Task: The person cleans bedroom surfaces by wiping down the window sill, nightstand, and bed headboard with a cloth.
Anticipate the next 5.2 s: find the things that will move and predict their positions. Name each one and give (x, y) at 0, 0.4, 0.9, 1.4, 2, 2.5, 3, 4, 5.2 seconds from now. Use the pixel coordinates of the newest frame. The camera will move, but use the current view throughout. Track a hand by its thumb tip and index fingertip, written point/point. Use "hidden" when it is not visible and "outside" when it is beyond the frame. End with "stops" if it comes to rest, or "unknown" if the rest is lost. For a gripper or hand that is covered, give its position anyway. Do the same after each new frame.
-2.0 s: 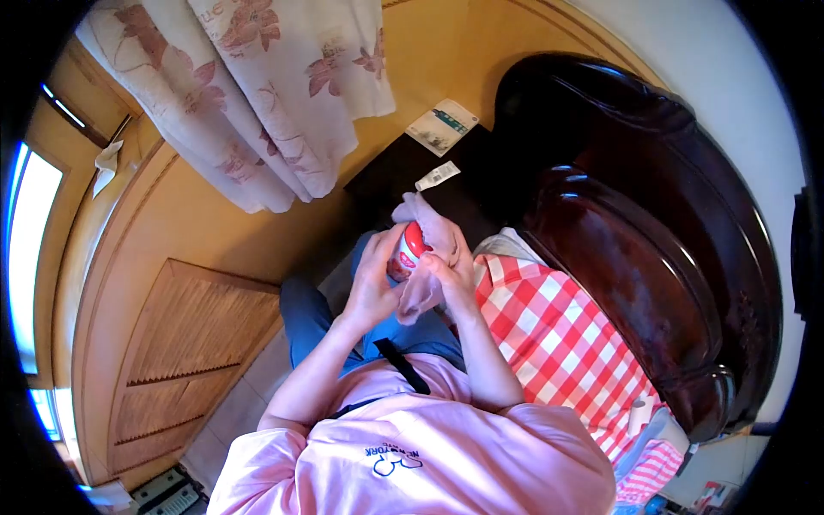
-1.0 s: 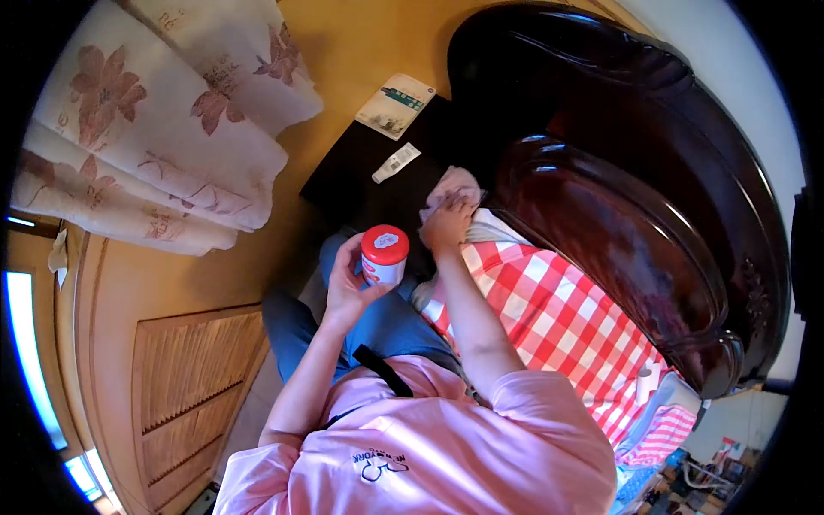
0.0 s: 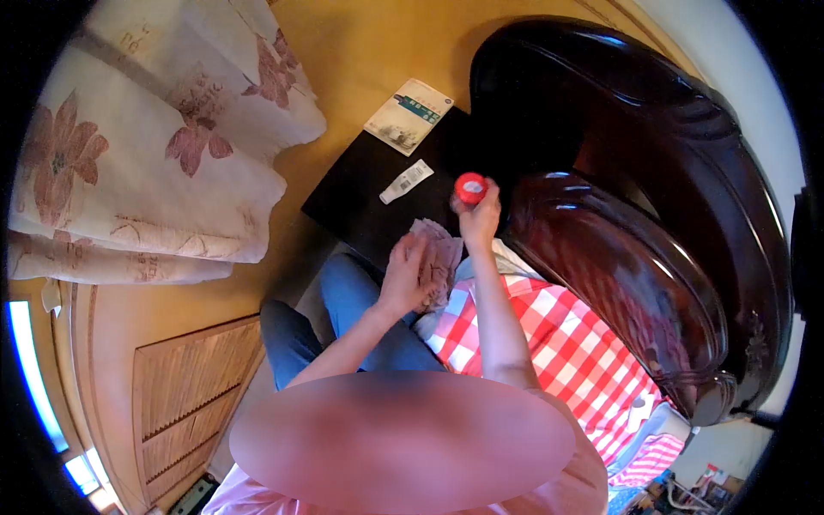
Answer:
pink cleaning cloth: (436, 257) (430, 251) (377, 220) (407, 223) (394, 238) (397, 223) (674, 36) (594, 39) (536, 54)
white jar with red lid: (470, 192) (505, 154) stops
small white tube: (407, 182) (407, 182) (463, 171) stops
floral curtain: (154, 148) (154, 148) (154, 148) (154, 148) (154, 148) (121, 97) (98, 104) (72, 139) (72, 139)
left hand: (432, 279)/(417, 231) (433, 298)/(438, 262) (366, 243)/(366, 217) (403, 267)/(404, 235) (294, 95)/(318, 46) (253, 45)/outside (265, 35)/outside outside outside
right hand: (460, 199)/(491, 176) (472, 172)/(503, 146) (441, 181)/(438, 155) (394, 234)/(405, 211) (372, 258)/(361, 235) (379, 233)/(372, 213) (707, 49)/(684, 40) (536, 38)/(521, 9) (500, 38)/(494, 37)

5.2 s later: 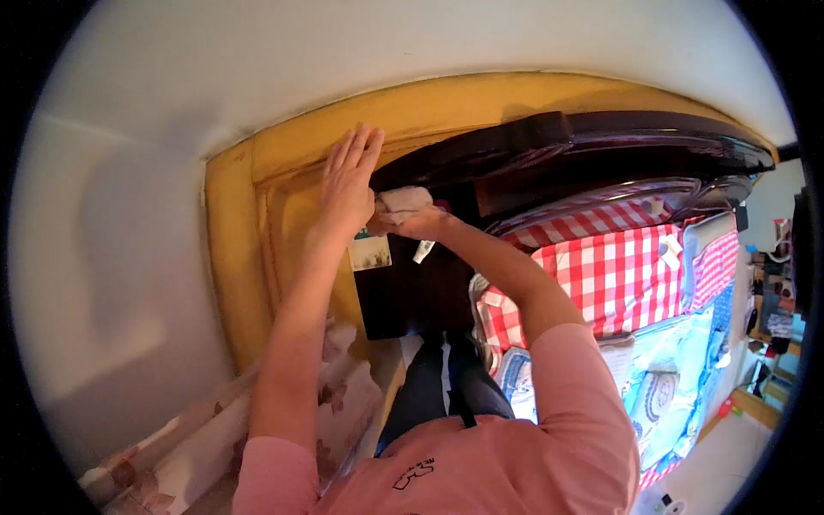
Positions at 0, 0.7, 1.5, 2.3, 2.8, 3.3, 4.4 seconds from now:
pink cleaning cloth: (403, 202) (406, 205) (425, 200) (636, 139) (648, 128) (613, 132) (600, 142)
left hand: (357, 182)/(379, 131) (363, 186)/(380, 131) (362, 184)/(380, 129) (576, 143)/(580, 105) (583, 116)/(569, 103) (579, 106)/(564, 85) (577, 109)/(565, 113)
right hand: (381, 223)/(375, 217) (419, 194)/(414, 187) (450, 187)/(442, 186) (585, 134)/(599, 110) (621, 111)/(667, 115) (581, 117)/(628, 144) (631, 136)/(628, 136)

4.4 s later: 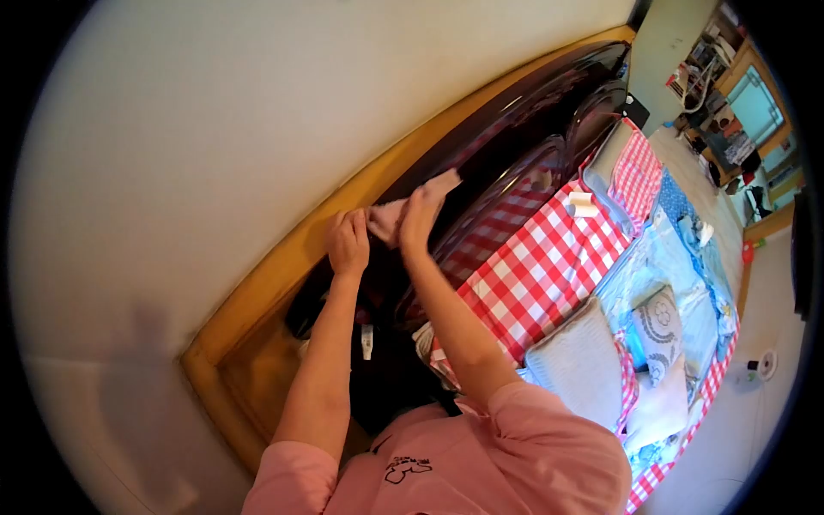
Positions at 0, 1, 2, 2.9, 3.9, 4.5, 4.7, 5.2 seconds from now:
pink cleaning cloth: (404, 210) (399, 253) (453, 237) (497, 184) (500, 210) (507, 227) (549, 157) (527, 213)
left hand: (360, 212)/(361, 214) (362, 213)/(362, 212) (376, 225)/(388, 196) (437, 181)/(449, 145) stops
right hand: (421, 189)/(430, 182) (379, 284)/(388, 254) (458, 235)/(457, 213) (484, 178)/(514, 172) (493, 220)/(505, 204) (509, 216)/(516, 212) (540, 162)/(548, 155) (532, 206)/(540, 201)

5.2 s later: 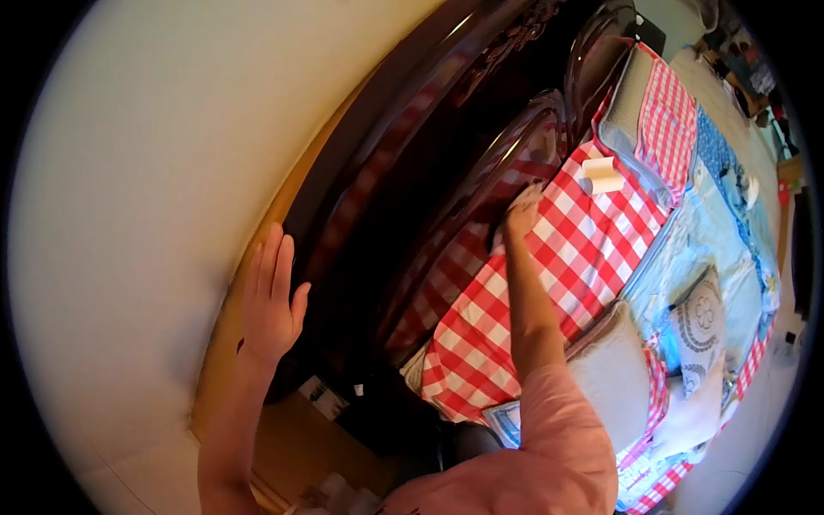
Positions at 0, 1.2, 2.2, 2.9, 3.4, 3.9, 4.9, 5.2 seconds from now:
pink cleaning cloth: (521, 209) (392, 247) hidden (336, 218) (389, 120) (429, 59) (521, 39) (504, 59)
left hand: (302, 283)/(289, 236) (300, 288)/(283, 241) (302, 287)/(288, 238) (284, 297)/(249, 250) (286, 297)/(263, 248) (298, 288)/(273, 234) unknown
right hand: (526, 199)/(539, 188) (386, 262)/(392, 237) (443, 162)/(449, 139) (290, 270)/(282, 219) (366, 94)/(402, 49) (373, 63)/(401, 20) outside (500, 37)/(513, 30)

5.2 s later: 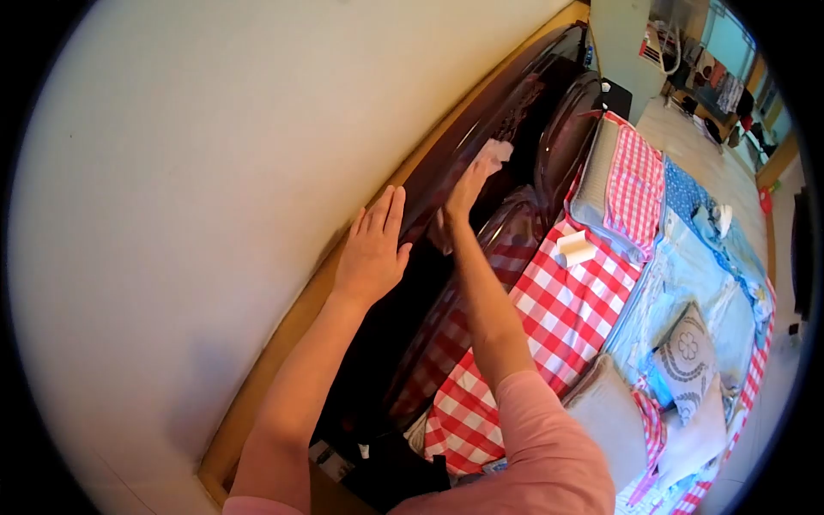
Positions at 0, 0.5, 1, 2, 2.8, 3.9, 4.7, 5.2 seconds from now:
pink cleaning cloth: (479, 174) (479, 173) (460, 197) (481, 169) (479, 189) (492, 121) (443, 150) (304, 371)
left hand: (406, 244)/(398, 189) (405, 245)/(396, 190) (405, 244)/(397, 190) (406, 244)/(399, 190) (406, 244)/(398, 190) (406, 242)/(405, 189) (370, 343)/(348, 298) (310, 431)/(269, 409)
right hand: (476, 158)/(486, 146) (492, 140)/(500, 129) (469, 166)/(489, 176) (475, 165)/(481, 154) (491, 158)/(490, 155) (462, 120)/(467, 101) (394, 178)/(400, 168) (272, 379)/(272, 368)

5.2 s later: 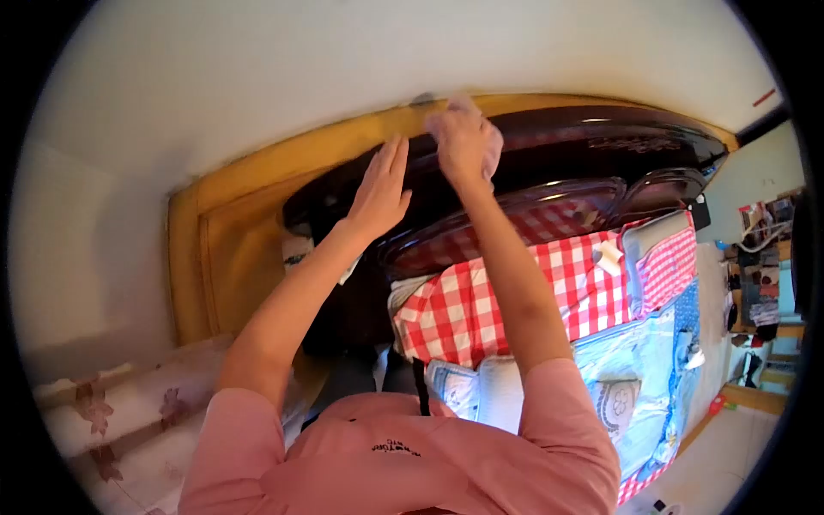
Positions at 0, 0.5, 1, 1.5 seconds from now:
pink cleaning cloth: (474, 135) (417, 141) (224, 199) (175, 289)
left hand: (408, 190)/(401, 141) (373, 220)/(362, 170) (257, 245)/(232, 219) (198, 302)/(169, 297)
right hand: (439, 119)/(441, 114) (382, 140)/(384, 134) (229, 155)/(223, 154) (175, 265)/(167, 247)

